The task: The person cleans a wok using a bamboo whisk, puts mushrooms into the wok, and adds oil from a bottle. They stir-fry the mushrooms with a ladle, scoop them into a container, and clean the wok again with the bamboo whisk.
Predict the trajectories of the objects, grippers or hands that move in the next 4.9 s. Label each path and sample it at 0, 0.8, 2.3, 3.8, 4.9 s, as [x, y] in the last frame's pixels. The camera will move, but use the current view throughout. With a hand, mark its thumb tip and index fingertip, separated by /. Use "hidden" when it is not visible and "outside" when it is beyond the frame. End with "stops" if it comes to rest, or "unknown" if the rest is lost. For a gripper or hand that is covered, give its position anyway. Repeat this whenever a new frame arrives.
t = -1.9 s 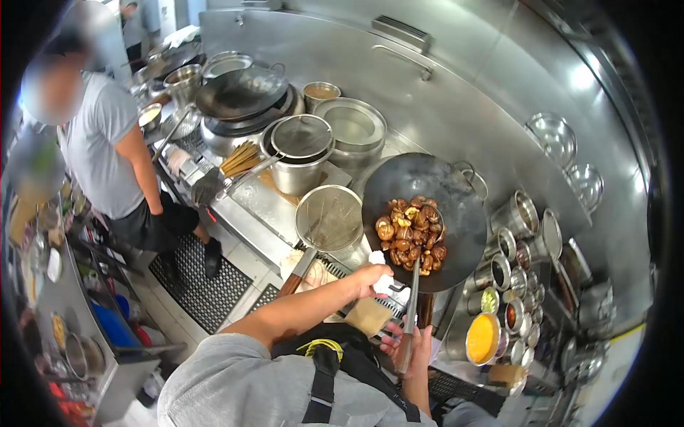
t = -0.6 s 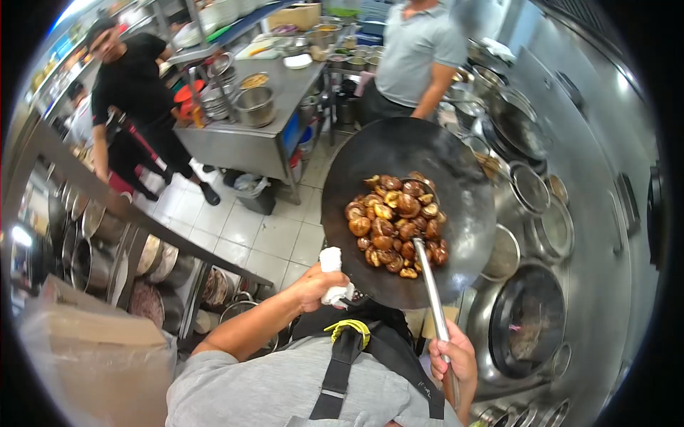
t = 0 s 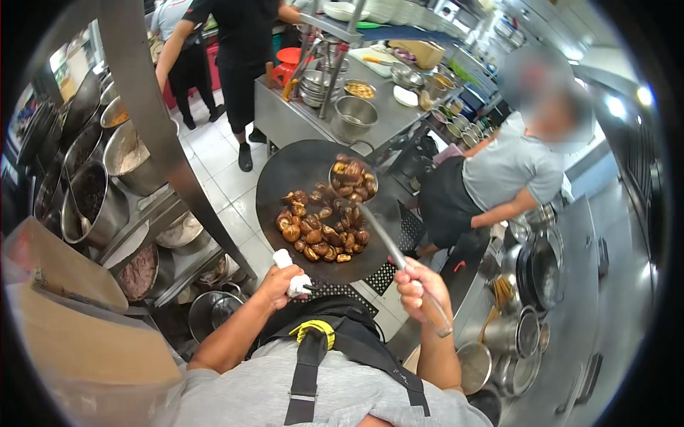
large black wok: [328, 211] [314, 184] [312, 176] [325, 180] [307, 205]
long-handled metal ladle: [391, 248] [390, 134] [388, 136] [399, 152] [353, 240]
white cloth: [293, 274] [312, 251] [311, 237] [315, 246] [303, 256]
pile of brown mushrooms: [324, 222] [316, 193] [308, 176] [329, 181] [299, 217]
left hand: [300, 271]/[302, 271] [316, 242]/[317, 244] [315, 228]/[316, 228] [320, 236]/[321, 237] [308, 247]/[308, 249]
right hand: [411, 268]/[397, 257] [394, 172]/[400, 147] [393, 162]/[394, 144] [424, 164]/[406, 155] [378, 247]/[361, 245]

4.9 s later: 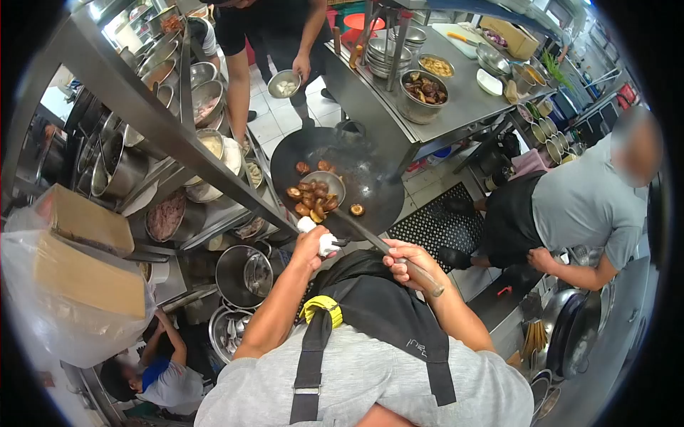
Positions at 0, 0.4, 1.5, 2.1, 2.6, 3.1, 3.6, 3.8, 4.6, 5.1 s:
large black wok: [337, 184] [350, 172] [344, 176] [344, 185] [350, 171] [337, 174] [338, 190] [337, 186] [339, 170] [335, 181]
long-handled metal ladle: [370, 235] [397, 209] [395, 187] [367, 210] [447, 129] [396, 206] [360, 218] [417, 161] [402, 177] [400, 203]
pile of brown mushrooms: [313, 197] [335, 166] [425, 87] stops
right hand: [393, 252]/[379, 242] [424, 219]/[405, 212] [397, 220]/[405, 197] [400, 222]/[385, 214] [444, 157]/[456, 133] [401, 237]/[407, 214] [398, 234]/[382, 224] [443, 190]/[431, 168] [422, 220]/[422, 192] [421, 242]/[417, 217]

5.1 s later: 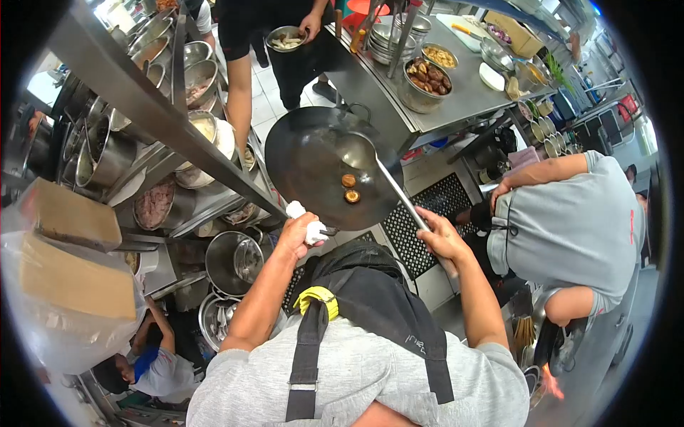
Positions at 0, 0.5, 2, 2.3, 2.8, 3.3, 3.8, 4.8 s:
large black wok: [333, 169] [333, 172] [368, 176] [386, 188] [452, 346] outside outside outside
long-handled metal ladle: [400, 194] [390, 227] [480, 114] [483, 184] outside outside outside outside
white cloth: [309, 224] [312, 221] [315, 255] [300, 251] [352, 339] outside outside [437, 403]
left hand: [315, 216]/[316, 218] [319, 211]/[319, 213] [319, 243]/[326, 247] [307, 248]/[313, 254] [358, 350]/[364, 347] outside outside [441, 412]/[431, 408]
right hand: [420, 235]/[416, 209] [422, 258]/[413, 240] [460, 179]/[479, 155] [456, 263]/[462, 258] outside outside outside outside

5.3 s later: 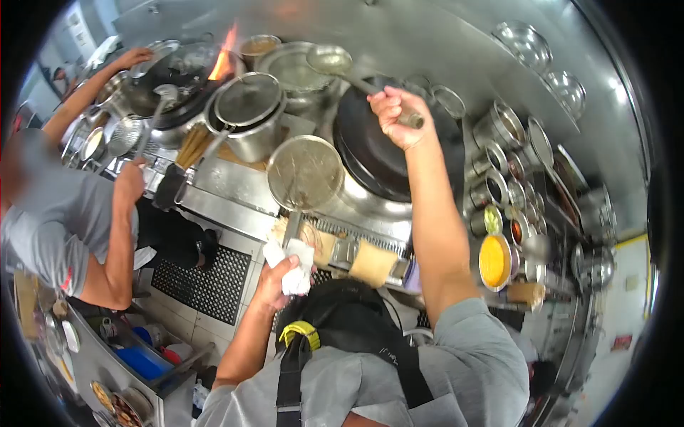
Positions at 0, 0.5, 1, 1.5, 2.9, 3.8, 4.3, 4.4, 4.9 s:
long-handled metal ladle: [363, 85] [417, 203] [457, 165] [337, 104] [471, 241] [458, 276] [444, 271] stops
white cloth: [292, 266] [334, 267] [349, 253] [262, 297] [401, 295] [407, 308] [339, 279] [351, 273] [393, 204]
bamboo whisk: [434, 256] [434, 256] [434, 256] [434, 256] [434, 256] [434, 256] [514, 223] [508, 188] [386, 128]
left hand: [296, 258]/[308, 251] [341, 262]/[353, 257] [357, 248]/[364, 245] [267, 291]/[275, 279] [412, 292]/[412, 285] [409, 310]/[416, 294] [342, 272]/[353, 266] [357, 267]/[365, 263] [393, 182]/[401, 194]
right hand: [391, 89]/[387, 94] [427, 230]/[425, 229] [450, 237]/[464, 209] [335, 110]/[333, 100] [454, 313]/[457, 307] [436, 276]/[448, 267] [527, 267]/[525, 242] [518, 237]/[520, 209] [405, 141]/[401, 131]

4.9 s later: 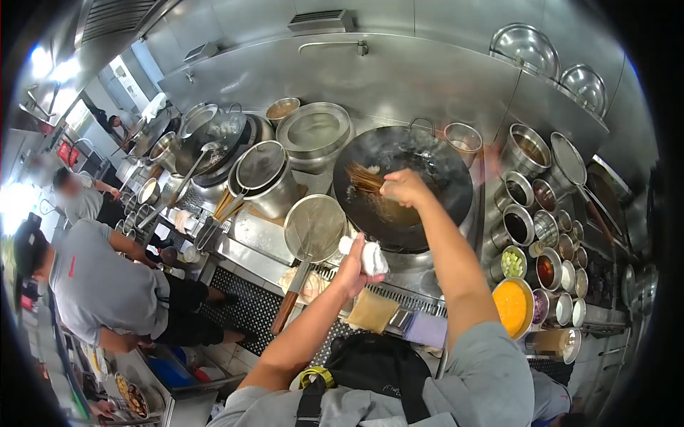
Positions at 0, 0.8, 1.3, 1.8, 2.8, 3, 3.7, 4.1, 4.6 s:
large black wok: [403, 188] [404, 184] [398, 185] [398, 183] [395, 184] [394, 184] [391, 183] [381, 192] [392, 192]
white cloth: [367, 256] [374, 245] [353, 230] [361, 235] [365, 236] [366, 237] [357, 234] [328, 238] [331, 230]
bamboo whisk: [372, 181] [362, 169] [388, 221] [404, 203] [443, 179] [393, 179] [370, 224] [447, 246] [415, 307]
left hand: [363, 235]/[378, 246] [383, 234]/[382, 237] [359, 223]/[361, 228] [370, 228]/[371, 235] [368, 233]/[364, 240] [373, 234]/[371, 239] [361, 230]/[358, 236] [341, 238]/[340, 240] [342, 236]/[338, 227]
right hand: [384, 193]/[385, 183] [370, 185]/[377, 182] [397, 228]/[396, 216] [409, 213]/[411, 202] [446, 192]/[451, 183] [398, 199]/[402, 186] [372, 244]/[375, 226] [454, 275]/[464, 261] [426, 314]/[417, 311]

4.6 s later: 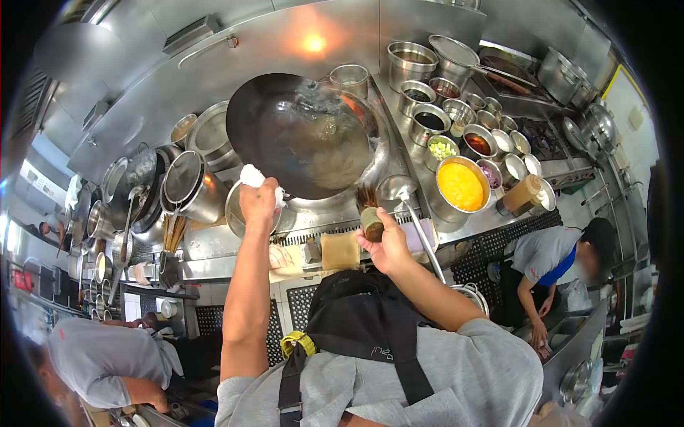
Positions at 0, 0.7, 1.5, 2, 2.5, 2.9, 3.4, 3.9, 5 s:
large black wok: [300, 136] [309, 124] [316, 124] [320, 122] [322, 125] [306, 131] stops
white cloth: [260, 183] [282, 186] [297, 193] [302, 197] [305, 199] [267, 183] [302, 184] [287, 249] hidden
bamboo whisk: [370, 215] [356, 206] [368, 192] [362, 205] [360, 206] [362, 204] [367, 22] [333, 118] hidden
left hand: [271, 182]/[265, 178] [298, 191]/[271, 188] [318, 214]/[279, 198] [315, 208]/[275, 194] [317, 208]/[278, 195] [281, 189]/[259, 188] [308, 172]/[311, 177] [303, 255]/[273, 244] [296, 258]/[274, 247]
right hand: [380, 209]/[372, 214] [356, 189]/[350, 197] [362, 180]/[352, 191] [356, 188]/[349, 203] [355, 190]/[348, 202] [372, 187]/[365, 201] [383, 38]/[389, 26] [344, 119]/[341, 112] [326, 121]/[318, 118]

